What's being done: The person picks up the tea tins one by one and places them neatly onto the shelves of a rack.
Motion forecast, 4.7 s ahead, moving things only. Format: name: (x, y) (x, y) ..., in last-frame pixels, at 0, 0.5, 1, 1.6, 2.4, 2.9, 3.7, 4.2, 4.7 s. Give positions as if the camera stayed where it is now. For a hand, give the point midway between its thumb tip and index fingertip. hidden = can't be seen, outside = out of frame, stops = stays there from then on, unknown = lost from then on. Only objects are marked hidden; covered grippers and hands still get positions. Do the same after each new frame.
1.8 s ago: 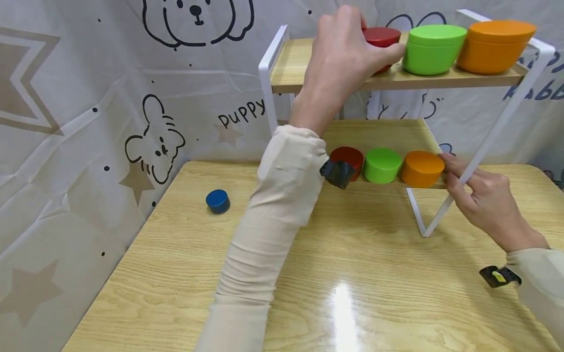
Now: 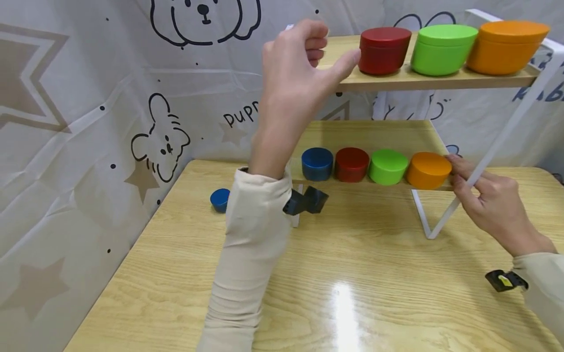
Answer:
blue round tea tin: (221, 200) (221, 200) (221, 200) (221, 200) (221, 201) (221, 201) (229, 194) (239, 191) (256, 185)
left hand: (340, 50) (324, 83) (264, 112) (232, 148) (222, 191) (224, 197) (232, 189) (248, 193) (263, 191)

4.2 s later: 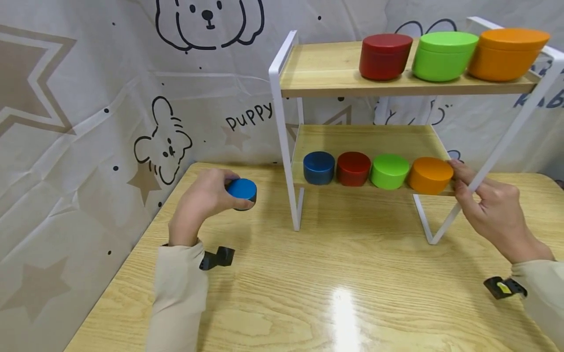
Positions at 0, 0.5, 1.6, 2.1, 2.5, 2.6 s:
blue round tea tin: (241, 194) (258, 188) (289, 112) hidden hidden hidden
left hand: (250, 196) (265, 194) (295, 115) unknown

